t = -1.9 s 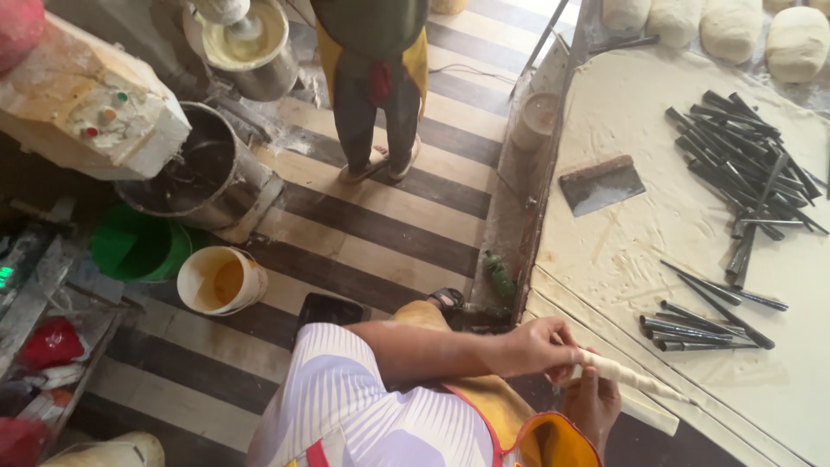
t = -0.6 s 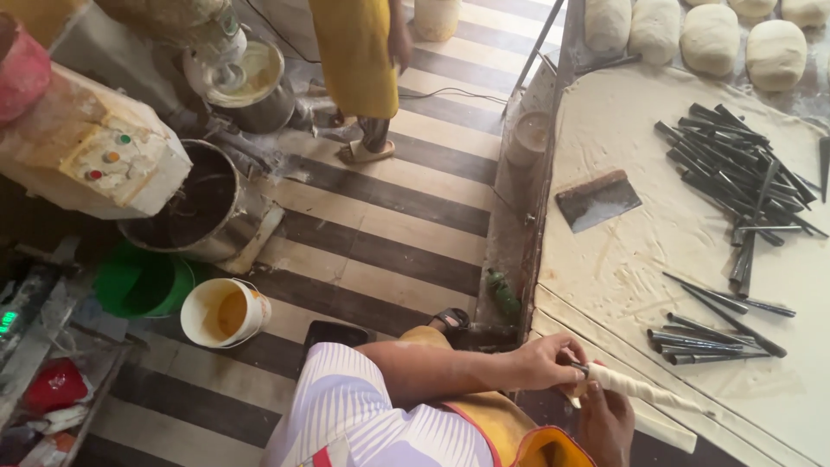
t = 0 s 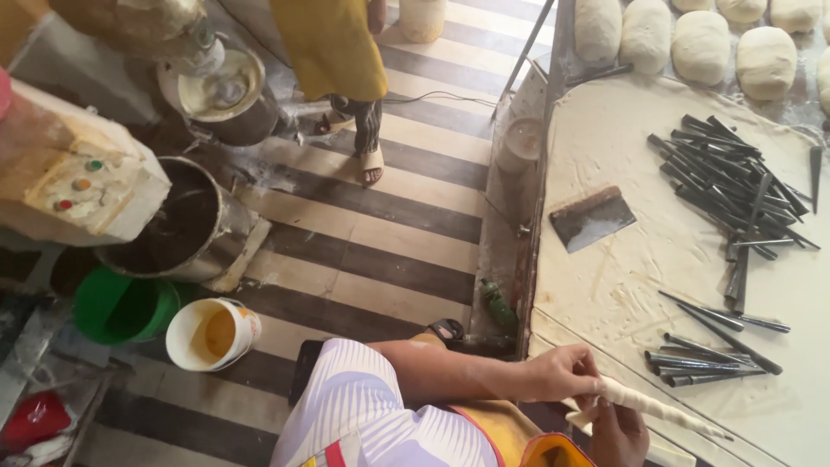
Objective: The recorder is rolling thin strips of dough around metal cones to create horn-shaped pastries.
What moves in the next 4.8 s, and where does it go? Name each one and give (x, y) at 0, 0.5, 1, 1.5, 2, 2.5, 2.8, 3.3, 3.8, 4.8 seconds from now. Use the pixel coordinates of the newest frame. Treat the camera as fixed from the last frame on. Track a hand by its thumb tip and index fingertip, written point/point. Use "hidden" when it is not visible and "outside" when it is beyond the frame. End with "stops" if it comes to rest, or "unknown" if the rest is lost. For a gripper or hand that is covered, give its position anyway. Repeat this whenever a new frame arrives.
dough-wrapped metal cone: (656, 410) (670, 419) (678, 431) (670, 452) (639, 454) (665, 374) outside outside outside outside
thin dough strip: (661, 451) outside outside outside (628, 452) (607, 418) (590, 438) (604, 434) (604, 434) outside
left hand: (600, 381)/(594, 378) (603, 397)/(603, 392) (618, 390)/(614, 381) (615, 400)/(615, 394) (646, 449)/(682, 423) (643, 383)/(632, 375) outside outside (680, 438)/(692, 433) (574, 374)/(588, 367)
right hand: (607, 399)/(612, 383) (613, 414)/(615, 404) (622, 409)/(635, 393) (624, 421)/(632, 407) (609, 424)/(616, 418) (612, 445)/(608, 428) outside outside outside outside

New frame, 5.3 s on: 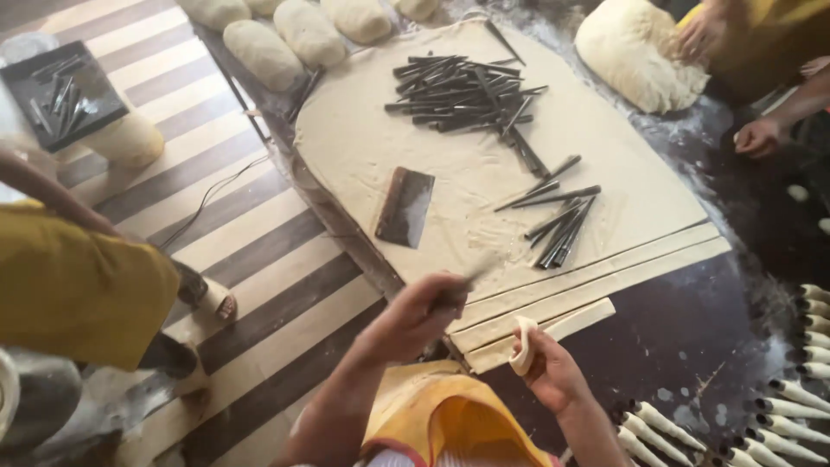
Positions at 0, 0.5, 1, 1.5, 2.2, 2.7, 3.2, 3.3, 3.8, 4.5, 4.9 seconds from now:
metal cone mold: (469, 278) (401, 286) (472, 294) (457, 294) (458, 309) (457, 316) (464, 307) (466, 320) (478, 309) (498, 312) (505, 314)
thin dough strip: (545, 335) (516, 311) (524, 310) (534, 308) (498, 312) (497, 300) (501, 308) (505, 312) (506, 311) (574, 310) (579, 317)
left hand: (453, 305)/(463, 280) (384, 320)/(389, 311) (451, 330)/(446, 318) (440, 326)/(440, 313) (436, 332)/(440, 317) (436, 326)/(440, 342) (439, 340)/(442, 319) (443, 333)/(459, 341) (447, 339)/(452, 320) (462, 335)/(460, 331) (460, 319)/(459, 308)
right hand: (545, 324)/(528, 323) (511, 308)/(501, 306) (474, 311)/(468, 303) (457, 315)/(454, 320) (501, 289)/(488, 290) (488, 283)/(482, 281) (493, 293)/(485, 283) (494, 294)/(485, 286) (499, 299)/(488, 288) (511, 308)/(497, 298) (504, 318)/(495, 307)

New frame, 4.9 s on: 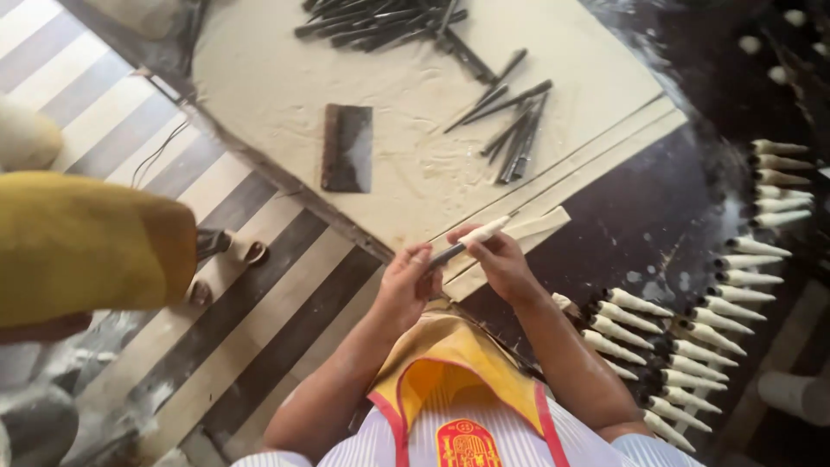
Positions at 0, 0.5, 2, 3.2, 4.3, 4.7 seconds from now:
metal cone mold: (469, 240) (475, 241) (525, 232) (528, 250) (516, 216) (508, 224)
thin dough strip: (532, 230) (532, 232) (510, 229) (483, 242) (484, 224) (496, 213)
left hand: (427, 257)/(423, 246) (430, 259)/(431, 251) (463, 263)/(468, 249) (455, 266)/(461, 265) (462, 260)/(462, 255) (465, 262)/(459, 255)
right hand: (470, 244)/(459, 236) (469, 250)/(462, 236) (492, 255)/(488, 235) (479, 277)/(474, 250) (477, 264)/(469, 247) (480, 262)/(473, 247)

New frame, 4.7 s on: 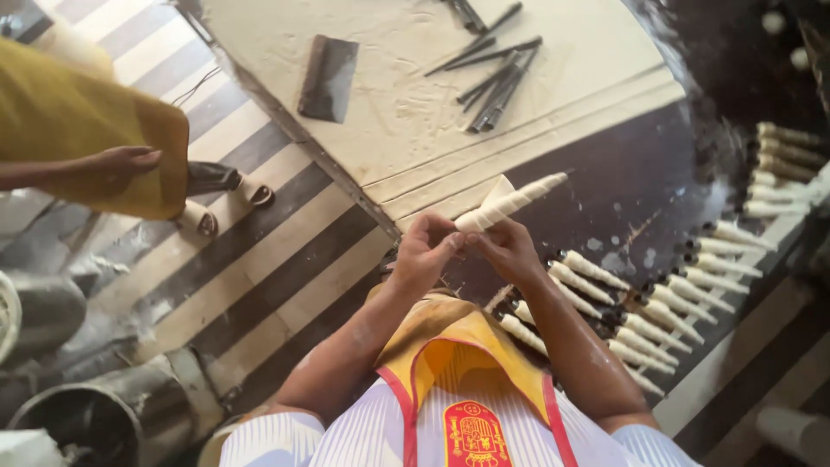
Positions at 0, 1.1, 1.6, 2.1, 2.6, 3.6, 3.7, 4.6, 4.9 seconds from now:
metal cone mold: (510, 204) (530, 211) (579, 267) (578, 285) stops
bare metal cone mold: hidden hidden hidden hidden hidden (446, 98) (413, 108) (391, 153) (379, 154)
thin dough strip: (498, 189) (497, 193) (465, 209) (479, 219) (487, 220) (443, 245) (451, 233) (413, 216) (403, 214)
left hand: (457, 235)/(453, 227) (511, 229)/(517, 199) (552, 268)/(571, 252) (462, 236)/(470, 217) (375, 227)/(375, 218) (430, 142)/(440, 133) (397, 157)/(407, 149) (370, 207)/(380, 197) (369, 207)/(377, 201)
right hand: (473, 237)/(470, 222) (488, 235)/(482, 226) (534, 293)/(549, 293) (487, 290)/(486, 281) (470, 246)/(483, 228) (468, 269)/(464, 265) (488, 251)/(481, 244) (443, 205)/(442, 196) (436, 202)/(430, 197)

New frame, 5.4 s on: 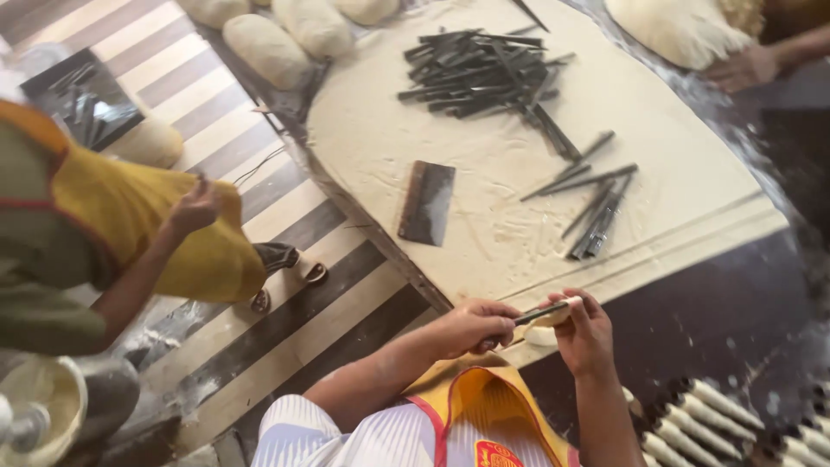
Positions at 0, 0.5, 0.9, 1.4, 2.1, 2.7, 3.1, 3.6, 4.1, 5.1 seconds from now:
bare metal cone mold: (534, 315) (541, 304) (520, 309) (499, 280) (493, 268) (486, 258) stops
thin dough strip: (542, 333) (550, 331) (544, 320) (557, 309) (553, 299) (550, 285) stops
left hand: (509, 323)/(522, 326) (511, 326)/(522, 312) (500, 304)/(517, 311) (486, 299)/(494, 296) (472, 291)/(472, 267) (348, 336)/(339, 332) (351, 375)/(343, 372) (361, 450)/(356, 451) (353, 416)/(348, 415) (354, 428)/(351, 429)
right hand: (574, 302)/(566, 295) (583, 300)/(573, 288) (572, 291)/(565, 284) (601, 274)/(608, 258) (541, 317)/(533, 313) (505, 312)/(487, 296) (354, 225)/(309, 239) (334, 207)/(286, 221) (340, 200)/(294, 212) (337, 200)/(276, 220)

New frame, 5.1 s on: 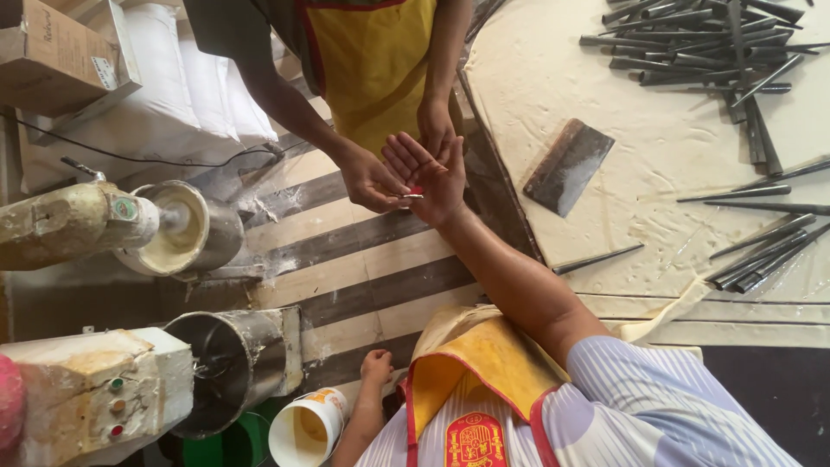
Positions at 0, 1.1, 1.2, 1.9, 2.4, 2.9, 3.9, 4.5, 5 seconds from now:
right hand: (465, 136)/(397, 135) (468, 140)/(404, 139) (469, 141)/(406, 140) (465, 144)/(405, 144) (454, 146)/(405, 149) (459, 147)/(407, 149) stops

